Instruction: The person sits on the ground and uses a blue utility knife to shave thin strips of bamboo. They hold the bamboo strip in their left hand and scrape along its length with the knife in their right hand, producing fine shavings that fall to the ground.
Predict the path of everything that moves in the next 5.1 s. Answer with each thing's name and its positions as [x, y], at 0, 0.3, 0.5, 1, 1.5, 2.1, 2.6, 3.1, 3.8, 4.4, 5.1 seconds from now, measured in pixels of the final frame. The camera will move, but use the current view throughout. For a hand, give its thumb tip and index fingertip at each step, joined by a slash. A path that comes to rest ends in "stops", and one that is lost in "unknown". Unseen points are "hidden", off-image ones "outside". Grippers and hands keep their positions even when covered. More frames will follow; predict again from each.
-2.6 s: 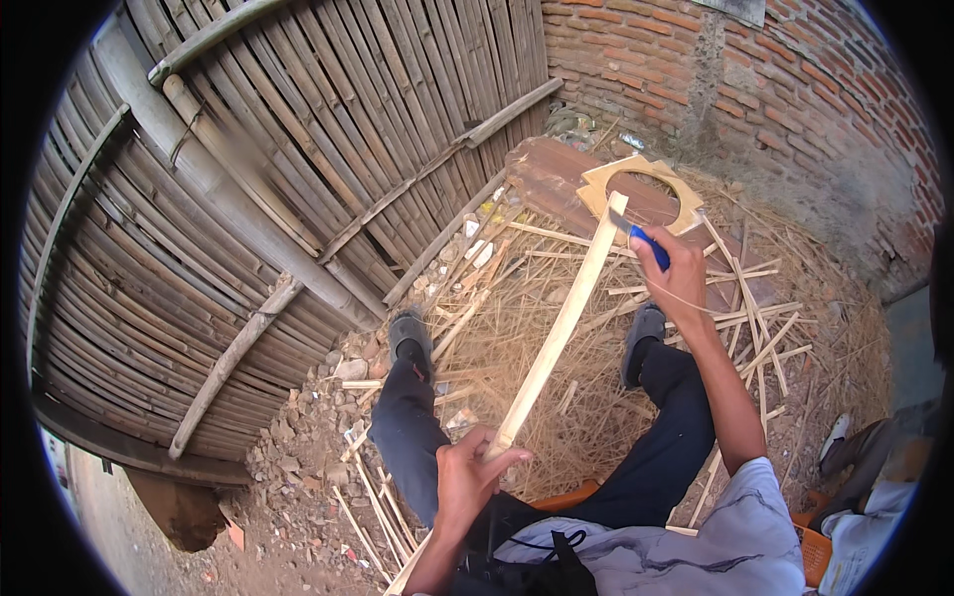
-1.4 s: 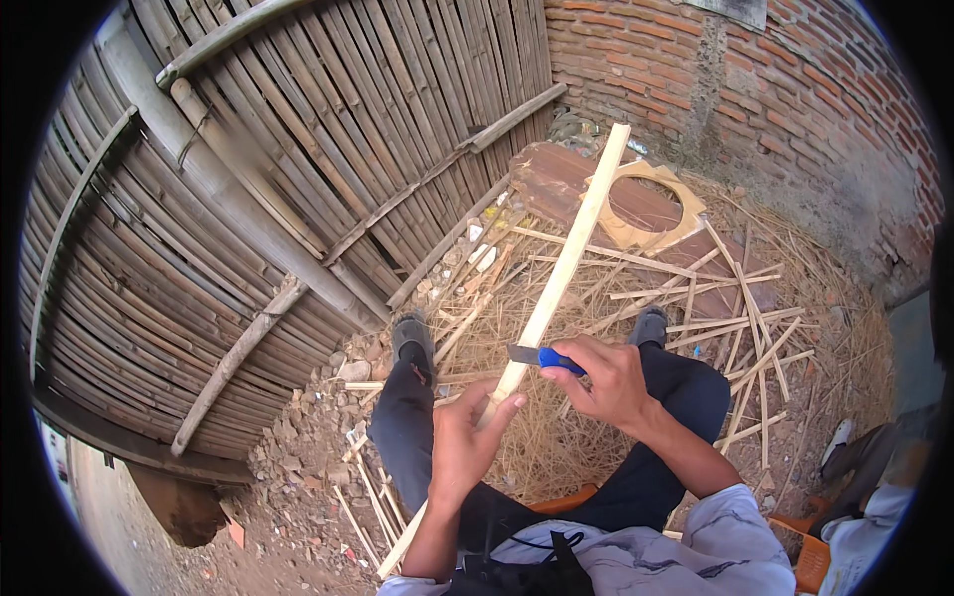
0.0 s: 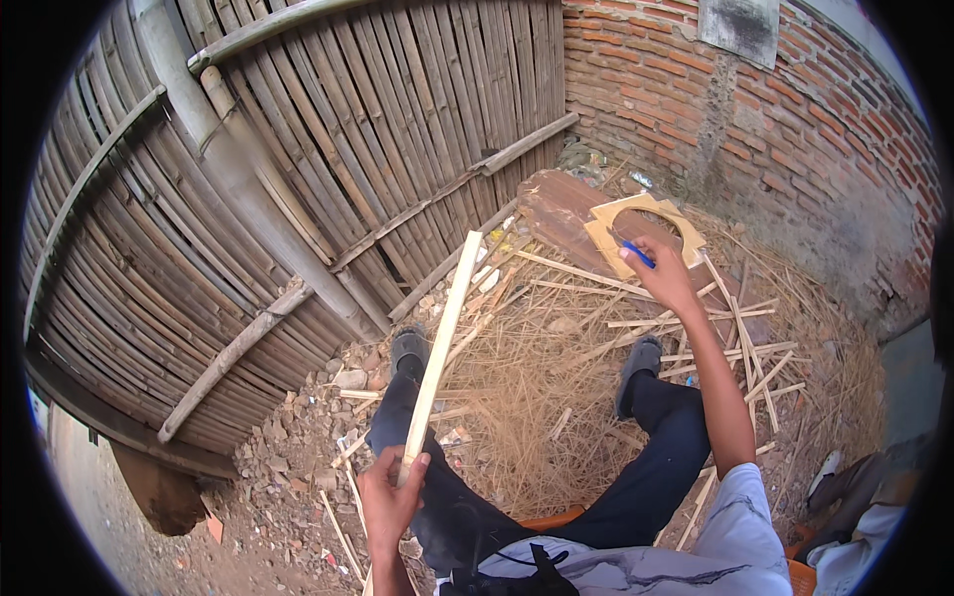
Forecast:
long pale bamboo strip: [428, 390] [496, 373] [521, 370] [530, 371] [536, 368] [541, 359] [526, 318] [515, 330] [467, 364] [529, 329] [539, 344]
blue utility knife: [637, 252] [590, 277] [599, 280] [619, 278] [627, 277] [626, 262] [534, 377] [563, 329] [652, 264] [548, 375] [610, 297]
left hand: [424, 458]/[419, 455] [462, 444]/[471, 444] [468, 441]/[484, 443] [477, 436]/[490, 426] [496, 439]/[494, 418] [486, 435]/[498, 431] [496, 414]/[502, 401] [490, 425]/[493, 412] [446, 444]/[451, 442] [508, 419]/[507, 399] [503, 447]/[503, 429]
right hand: [622, 253]/[631, 246] [568, 282]/[562, 268] [569, 284]/[562, 286] [592, 278]/[585, 269] [598, 275]/[595, 265] [614, 267]/[616, 251] [525, 393]/[535, 368] [547, 344]/[556, 327] [641, 262]/[650, 268] [538, 389]/[544, 367] [596, 305]/[602, 294]

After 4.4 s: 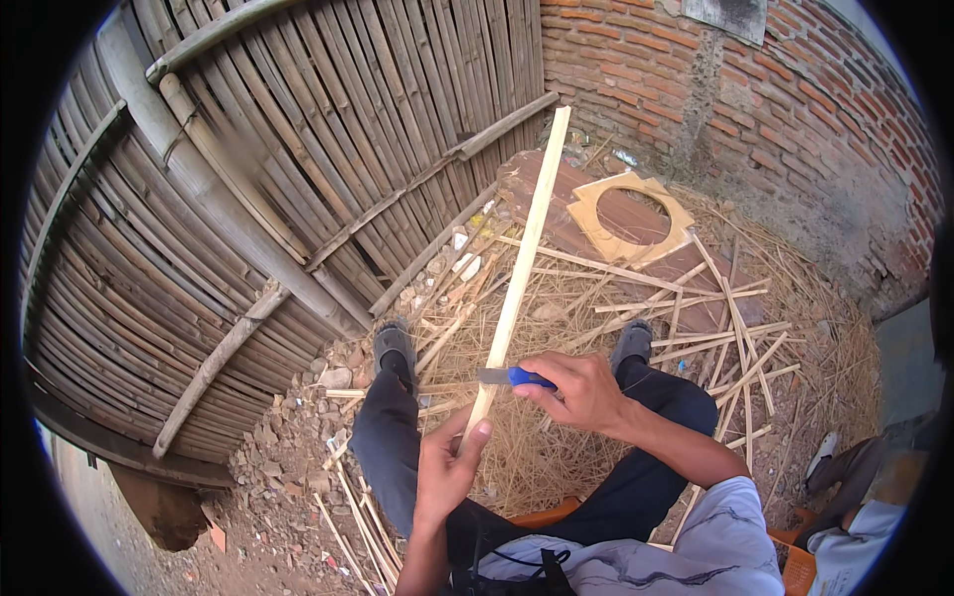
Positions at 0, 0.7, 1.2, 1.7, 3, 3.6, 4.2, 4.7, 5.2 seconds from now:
long pale bamboo strip: [505, 328] [517, 343] [512, 339] [517, 327] [497, 405] [511, 391] [504, 351] [519, 330] [517, 331]
blue utility knife: [526, 378] [591, 291] [529, 388] [530, 380] [599, 280] [618, 273] [587, 315] [539, 366] [551, 353]
left hand: [487, 425]/[486, 402] [484, 454]/[484, 434] [483, 449]/[475, 431] [492, 435]/[483, 417] [460, 489]/[455, 479] [466, 480]/[459, 467] [493, 414]/[498, 418] [502, 401]/[509, 402] [498, 411]/[506, 411]
right hand: [517, 394]/[522, 369] [576, 300]/[583, 287] [519, 399]/[526, 378] [523, 387]/[532, 364] [574, 283]/[573, 272] [586, 277]/[586, 272] [569, 322]/[573, 309] [527, 382]/[538, 357] [537, 366]/[549, 344]

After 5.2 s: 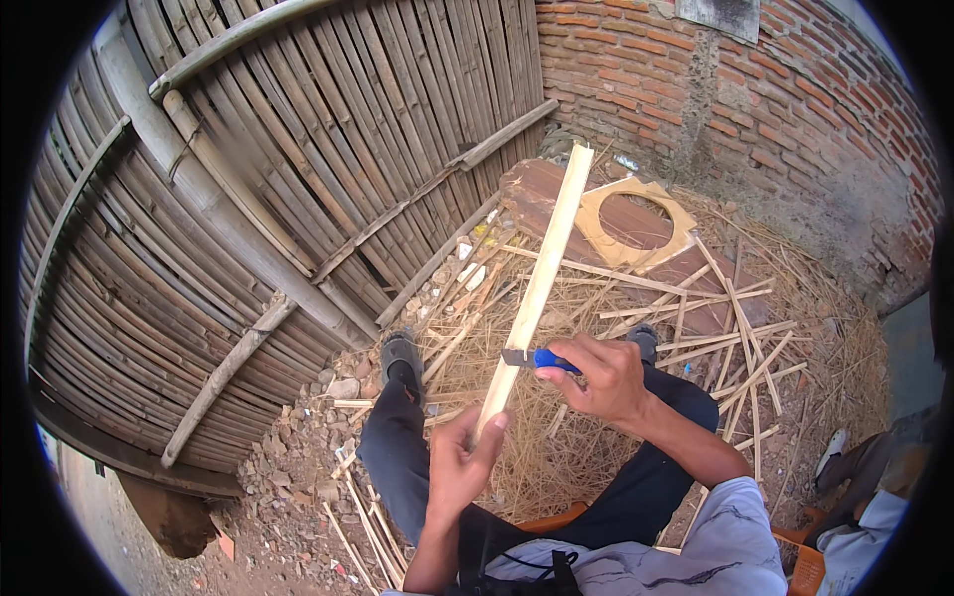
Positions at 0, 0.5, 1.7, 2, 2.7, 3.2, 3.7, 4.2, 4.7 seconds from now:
long pale bamboo strip: [520, 338] [516, 391] [510, 353] [514, 371] [510, 357] [486, 383] [511, 369] [494, 377] [503, 370]
blue utility knife: [553, 359] [644, 240] [536, 371] [617, 265] [534, 373] [604, 295] [564, 322] [534, 370] [548, 337]
left hand: [503, 417]/[510, 417] [489, 467]/[497, 470] [489, 420]/[496, 449] [486, 444]/[491, 470] [495, 421]/[495, 437] [468, 440]/[471, 460] [495, 432]/[493, 451] [485, 426]/[481, 439] [495, 428]/[493, 435]
right hand: [540, 373]/[552, 351] [632, 232]/[640, 225] [521, 387]/[533, 362] [598, 261]/[606, 254] [520, 388]/[532, 368] [587, 296]/[593, 288] [548, 329]/[553, 318] [523, 380]/[530, 363] [537, 348]/[540, 329]

